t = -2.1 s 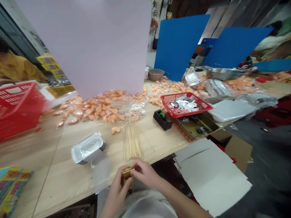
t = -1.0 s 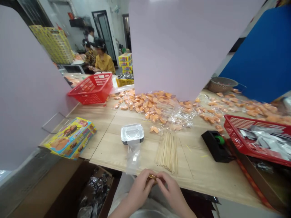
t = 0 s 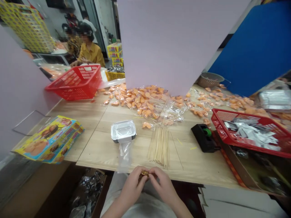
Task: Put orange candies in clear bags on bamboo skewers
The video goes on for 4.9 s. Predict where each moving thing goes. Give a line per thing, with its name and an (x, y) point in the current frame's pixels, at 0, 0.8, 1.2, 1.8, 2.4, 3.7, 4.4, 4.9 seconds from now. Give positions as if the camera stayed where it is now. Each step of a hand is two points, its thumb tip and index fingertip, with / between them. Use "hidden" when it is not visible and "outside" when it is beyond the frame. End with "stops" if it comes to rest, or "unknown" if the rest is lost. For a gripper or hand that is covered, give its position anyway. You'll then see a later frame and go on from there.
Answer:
gold foil cracker packet: (145, 173) (144, 177) (147, 180) (154, 186) (155, 178) (148, 179) (153, 178) (157, 164)
left hand: (146, 176)/(150, 174) (145, 178)/(147, 180) (148, 174)/(148, 178) (154, 174)/(154, 178) (157, 165)/(153, 169) (152, 160)/(148, 165) (157, 165)/(151, 169) (160, 153)/(155, 157)
right hand: (150, 174)/(149, 178) (151, 179)/(149, 181) (154, 176)/(153, 181) (158, 171)/(160, 177) (159, 170)/(162, 180) (149, 162)/(154, 172) (154, 166)/(159, 175) (156, 155)/(163, 162)

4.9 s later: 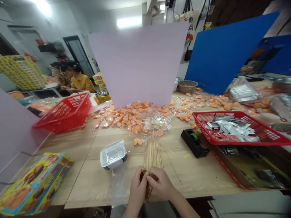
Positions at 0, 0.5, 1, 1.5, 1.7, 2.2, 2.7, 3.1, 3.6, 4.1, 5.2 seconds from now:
gold foil cracker packet: (149, 187) (153, 168) (157, 172) (156, 177) (157, 177) (156, 181) (159, 183) (159, 181) (150, 174) (150, 180) (147, 175)
pale rectangular cracker: hidden hidden hidden hidden hidden hidden hidden hidden (151, 168) (158, 180) (191, 208)
left hand: (150, 172)/(147, 178) (154, 160)/(151, 166) (158, 159)/(155, 164) (154, 162)/(152, 167) (156, 162)/(154, 167) (156, 164)/(155, 169) (158, 165)/(158, 170) (153, 162)/(153, 167) (146, 155)/(147, 158) (150, 167)/(149, 166) (139, 160)/(141, 162)
right hand: (147, 175)/(155, 182) (154, 168)/(157, 177) (160, 167)/(162, 174) (162, 173)/(159, 171) (163, 172)/(160, 169) (163, 175)/(159, 170) (167, 179)/(164, 173) (171, 183)/(179, 194) (167, 190)/(166, 190) (163, 176)/(163, 174) (192, 193)/(181, 198)

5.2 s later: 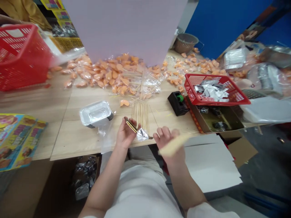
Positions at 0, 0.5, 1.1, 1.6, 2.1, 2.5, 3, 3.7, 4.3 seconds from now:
gold foil cracker packet: (134, 128) (130, 130) (132, 131) (128, 136) (60, 143) outside outside outside outside
pale rectangular cracker: (174, 145) (230, 212) hidden hidden (120, 199) (127, 158) (130, 149) (124, 146) (148, 165)
left hand: (125, 116)/(127, 118) (122, 115)/(125, 116) (126, 119)/(127, 120) (112, 121)/(112, 122) (25, 144)/(31, 143) outside unknown
right hand: (177, 135)/(167, 140) (215, 205)/(199, 187) outside/(165, 203) (160, 186)/outside (134, 202)/outside (133, 151)/(119, 152) (135, 144)/(124, 146) (130, 141)/(120, 142) (158, 156)/(131, 154)

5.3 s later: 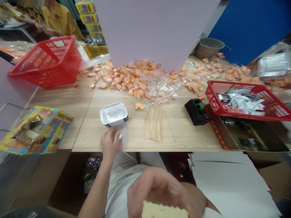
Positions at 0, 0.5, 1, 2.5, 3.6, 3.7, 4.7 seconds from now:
narrow clear plastic bag: (120, 137) (119, 133) (121, 137) (152, 138) (143, 149) (143, 150) (144, 154)
small bunch of bamboo skewers: hidden hidden hidden hidden (163, 127) (164, 127) (222, 128)
left hand: (118, 132)/(115, 129) (127, 136)/(126, 132) (118, 133)/(121, 129) (157, 143)/(152, 138) (148, 143)/(146, 141) (148, 143)/(146, 141) (153, 140)/(149, 135)

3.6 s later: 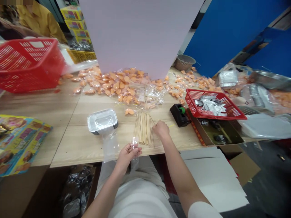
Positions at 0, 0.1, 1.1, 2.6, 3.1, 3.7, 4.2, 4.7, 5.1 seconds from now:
narrow clear plastic bag: (135, 155) (135, 155) (137, 160) (138, 164) (139, 163) (144, 158) (139, 155) (145, 165) (143, 168)
small bunch of bamboo skewers: (153, 131) (153, 131) (200, 128) (138, 165) (137, 163) hidden hidden (144, 166) (142, 170)
left hand: (140, 148)/(137, 146) (140, 148)/(137, 146) (144, 144)/(140, 140) (146, 146)/(143, 142) (142, 142)/(144, 141) (144, 143)/(146, 144) (144, 137)/(144, 136) (146, 148)/(147, 144) (147, 146)/(149, 143)
right hand: (156, 127)/(158, 126) (158, 127)/(158, 125) (178, 126)/(170, 129) (144, 142)/(145, 132) (147, 143)/(143, 141) (164, 138)/(163, 139) (166, 161)/(164, 159) (153, 143)/(147, 141) (155, 145)/(148, 146)

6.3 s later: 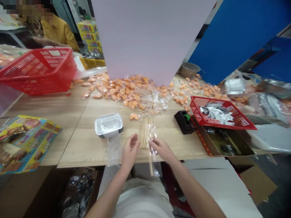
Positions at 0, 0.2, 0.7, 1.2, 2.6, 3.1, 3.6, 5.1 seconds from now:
narrow clear plastic bag: (154, 153) (154, 102) hidden hidden hidden hidden hidden hidden
small bunch of bamboo skewers: (151, 154) (153, 104) hidden hidden hidden hidden hidden hidden
narrow clear plastic bag: hidden hidden hidden hidden (115, 149) (116, 147) (120, 146) (139, 151)
left hand: (141, 141)/(138, 136) (139, 147)/(141, 143) (141, 151)/(145, 149) (140, 154)/(144, 151) (111, 133)/(111, 130) (108, 139)/(109, 137) (116, 140)/(118, 136) (144, 151)/(140, 146)
right hand: (147, 140)/(150, 145) (158, 103)/(156, 107) (153, 136)/(155, 137) (157, 135)/(156, 137) (119, 142)/(117, 135) (124, 136)/(122, 137) (125, 136)/(123, 138) (147, 144)/(143, 141)

